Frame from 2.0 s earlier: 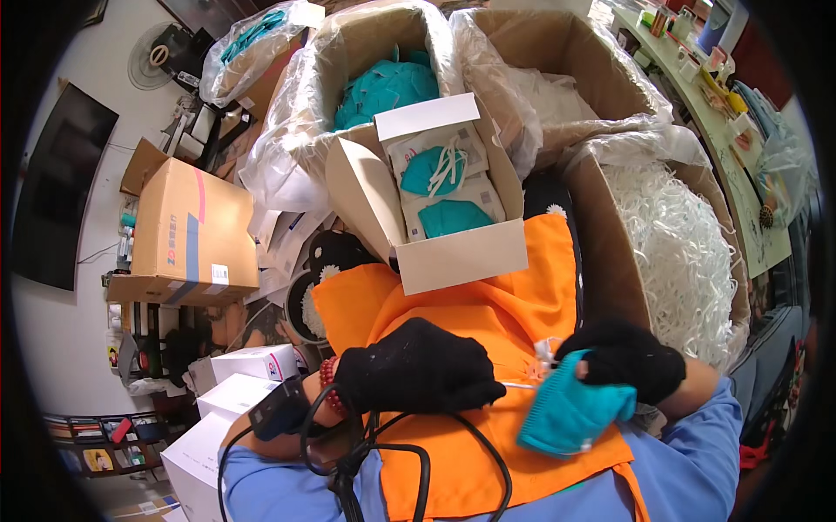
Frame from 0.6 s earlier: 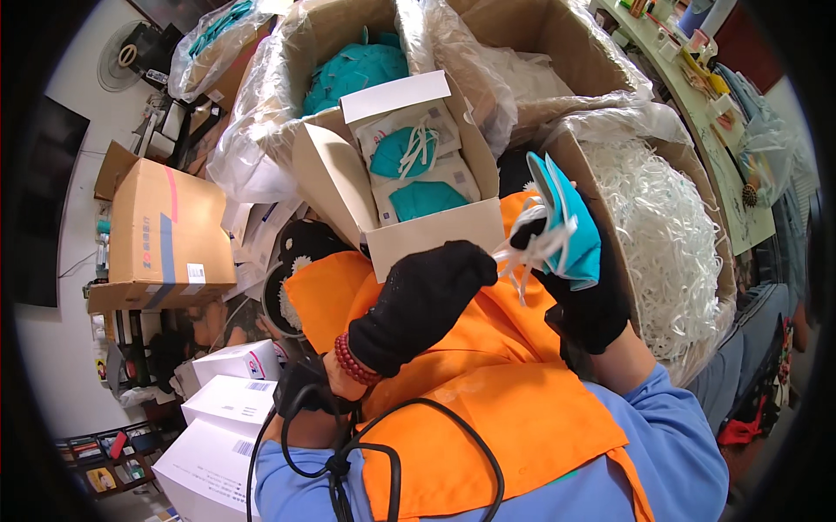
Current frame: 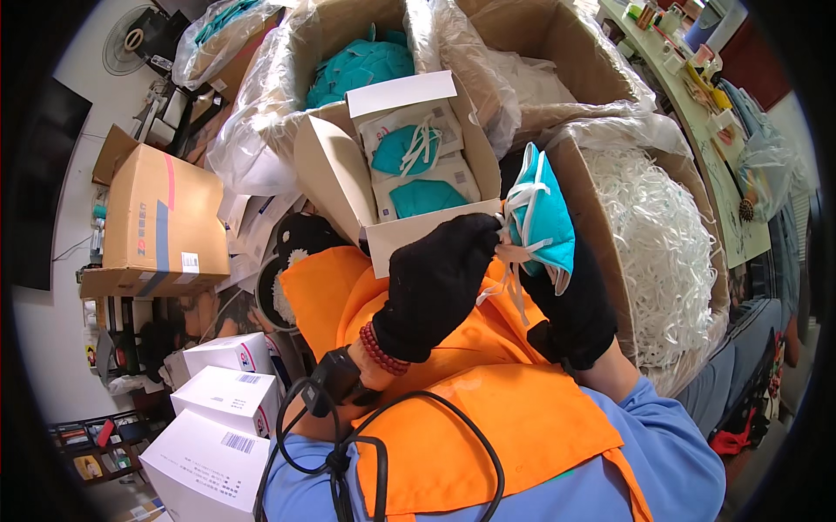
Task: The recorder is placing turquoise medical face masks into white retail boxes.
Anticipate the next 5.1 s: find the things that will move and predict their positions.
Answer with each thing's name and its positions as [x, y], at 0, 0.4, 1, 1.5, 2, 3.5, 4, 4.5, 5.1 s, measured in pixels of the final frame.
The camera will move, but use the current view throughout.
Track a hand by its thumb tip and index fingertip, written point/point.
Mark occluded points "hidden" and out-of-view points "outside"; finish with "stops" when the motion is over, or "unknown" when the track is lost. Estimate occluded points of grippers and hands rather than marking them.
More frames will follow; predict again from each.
stack of turquoise face masks: [543, 215] [551, 232] [499, 305] [492, 326] [491, 277] [634, 315] [613, 260] [592, 237] [551, 181]
left hand: [486, 242]/[488, 228] [476, 231]/[485, 217] [474, 252]/[486, 234] [505, 299]/[521, 251] [474, 252]/[470, 239] [268, 266]/[278, 257] [240, 256]/[257, 251] [244, 292]/[240, 284] [442, 233]/[460, 232]
right hand: [516, 264]/[524, 214] [562, 225]/[527, 200] [526, 314]/[517, 283] [520, 327]/[499, 283] [516, 302]/[509, 279] [656, 284]/[643, 277] [634, 223]/[599, 220] [617, 209]/[577, 204] [599, 173]/[559, 151]

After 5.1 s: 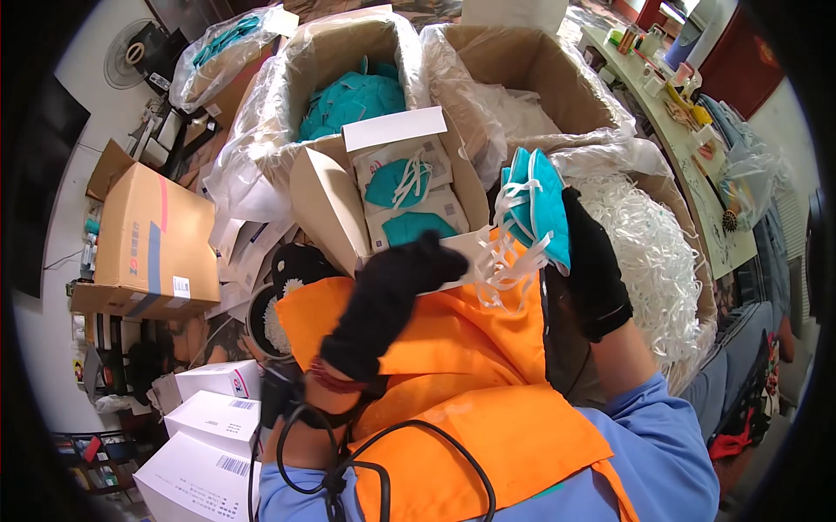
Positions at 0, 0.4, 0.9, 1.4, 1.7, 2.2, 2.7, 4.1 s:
stack of turquoise face masks: [537, 209] [491, 237] [475, 300] [469, 322] [469, 313] [478, 323] [484, 326] hidden
left hand: [437, 260]/[452, 259] [489, 262]/[456, 218] [466, 325]/[471, 257] [431, 328]/[449, 278] [450, 323]/[459, 278] [451, 309]/[468, 285] [469, 308]/[470, 300] [380, 188]/[390, 178]
right hand: [581, 199]/[543, 181] [526, 240]/[505, 235] [456, 324]/[434, 243] [495, 354]/[470, 283] [488, 337]/[495, 311] [514, 321]/[506, 286] [491, 328]/[483, 299] [372, 226]/[370, 234]

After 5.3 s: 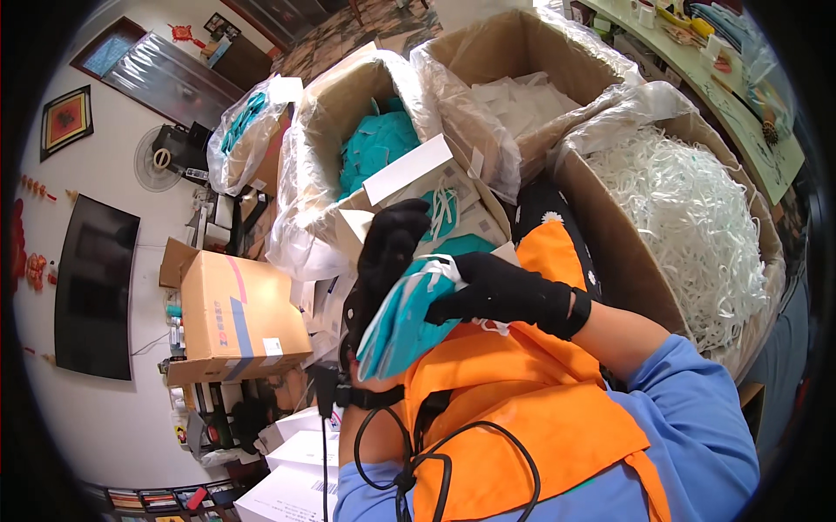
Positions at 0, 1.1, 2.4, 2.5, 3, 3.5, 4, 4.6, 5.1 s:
stack of turquoise face masks: [405, 320] [425, 274] [366, 120] [383, 138] stops
open white retail box: [441, 224] [441, 224] [441, 224] [441, 224] [441, 224] [441, 224] [443, 248] [450, 247] [450, 247]
turquoise mask with white straps: [440, 213] [440, 213] [440, 213] [440, 213] [446, 212] [434, 205] [423, 222] [466, 273] [451, 272]
white printed mask pouches: hidden hidden hidden hidden hidden [426, 194] [426, 194] [426, 194] [408, 210]
left hand: [448, 277]/[424, 220] [411, 222]/[410, 205] [356, 151]/[369, 153] [372, 160]/[382, 159] [436, 214]/[417, 199] [426, 211]/[416, 202] [416, 239]/[412, 232] [471, 303]/[477, 298] [458, 271]/[453, 262]
right hand: [434, 323]/[428, 306] [409, 216]/[398, 234] [667, 142]/[672, 127] [672, 146]/[679, 129] [719, 165]/[719, 145] [586, 184]/[576, 172] [496, 319]/[492, 311] [452, 244]/[433, 220] [433, 202]/[423, 197]

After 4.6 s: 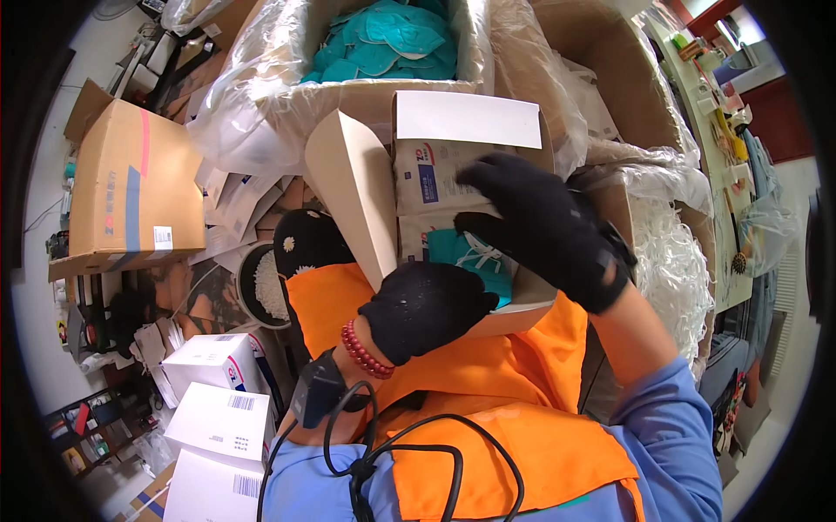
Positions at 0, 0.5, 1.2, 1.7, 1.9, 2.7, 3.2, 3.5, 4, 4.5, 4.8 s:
white printed mask pouches: [444, 180] [438, 147] [489, 254] [476, 268] [465, 257] [534, 347] [525, 370] stops
white printed mask pouches: hidden hidden hidden hidden hidden hidden hidden [448, 240] [492, 209] [505, 227] [513, 265]
left hand: [472, 305]/[477, 298] [486, 272]/[482, 256] [463, 191]/[448, 187] [456, 176]/[459, 186] [430, 164]/[425, 163] [407, 218]/[404, 205] [418, 231]/[415, 215] [422, 227]/[419, 213] [434, 261]/[440, 258] [447, 203]/[419, 162] [476, 197]/[471, 199]
right hand: [477, 221]/[464, 177] [461, 147]/[448, 132] [468, 209]/[458, 201] [481, 245]/[478, 237] [469, 322]/[474, 314] [478, 400]/[472, 381] [504, 241]/[504, 210] [504, 230]/[507, 200] [494, 197]/[484, 138] [497, 221]/[493, 166] [480, 223]/[474, 196]

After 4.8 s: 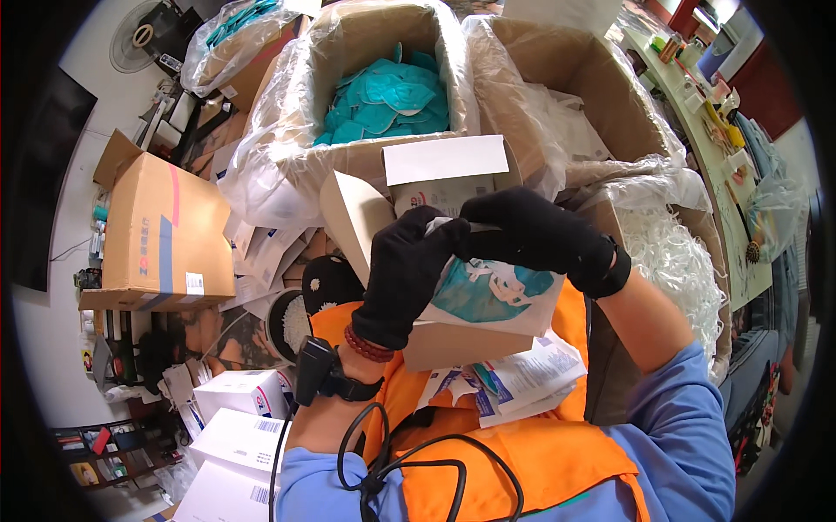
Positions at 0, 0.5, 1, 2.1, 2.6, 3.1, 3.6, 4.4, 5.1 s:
white printed mask pouches: [494, 281] [488, 291] [497, 379] [502, 352] stops
white printed mask pouches: hidden hidden hidden [469, 276] [483, 250] [489, 243] [496, 282] [505, 286] [497, 234]
left hand: [459, 228]/[457, 231] [460, 224]/[461, 219] [439, 230]/[432, 232] [432, 259]/[433, 249] [423, 291]/[437, 277] [429, 236]/[392, 198] [461, 225]/[461, 232] [471, 219]/[476, 209] [502, 244]/[503, 193]
right hand: [463, 249]/[460, 228] [471, 263]/[471, 256] [489, 429]/[493, 421] [503, 251]/[505, 227] [456, 228]/[445, 198] [483, 238]/[470, 180] [474, 253]/[468, 236] [474, 319]/[477, 312] [505, 220]/[511, 198]

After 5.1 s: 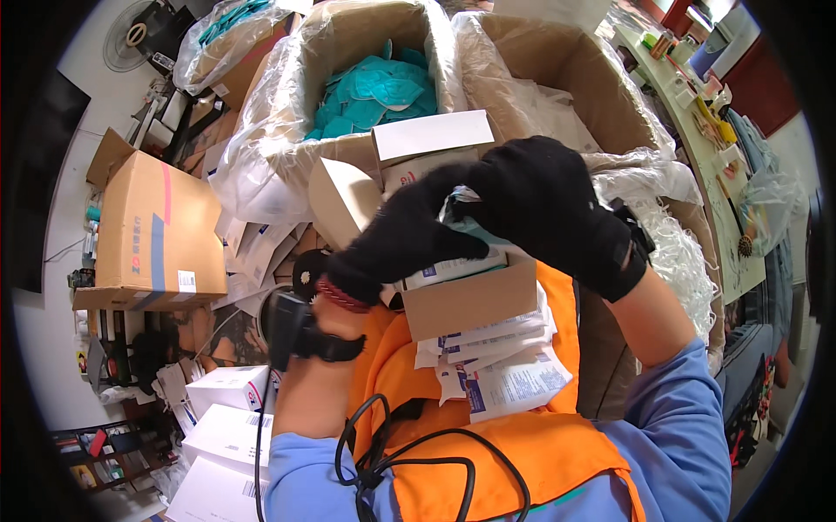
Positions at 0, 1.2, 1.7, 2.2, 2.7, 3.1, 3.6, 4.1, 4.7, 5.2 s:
white printed mask pouches: [473, 224] [490, 196] [516, 185] [504, 194] [522, 180] [525, 180] [526, 207] [525, 224] [509, 235] [579, 97]
left hand: [478, 235]/[478, 184] [409, 199]/[407, 170] [459, 221]/[460, 201] [457, 211]/[453, 177] [454, 230]/[434, 187] [479, 233]/[481, 217] [482, 226]/[478, 201] [477, 226]/[480, 208] [444, 206]/[437, 190] [449, 221]/[433, 185]
right hand: [479, 210]/[484, 188] [536, 190]/[539, 177] [574, 171]/[567, 167] [570, 177]/[566, 175] [587, 176]/[587, 168] [583, 171]/[578, 171] [566, 205]/[557, 189] [570, 210]/[563, 195] [584, 225]/[583, 215] [619, 139]/[616, 130]

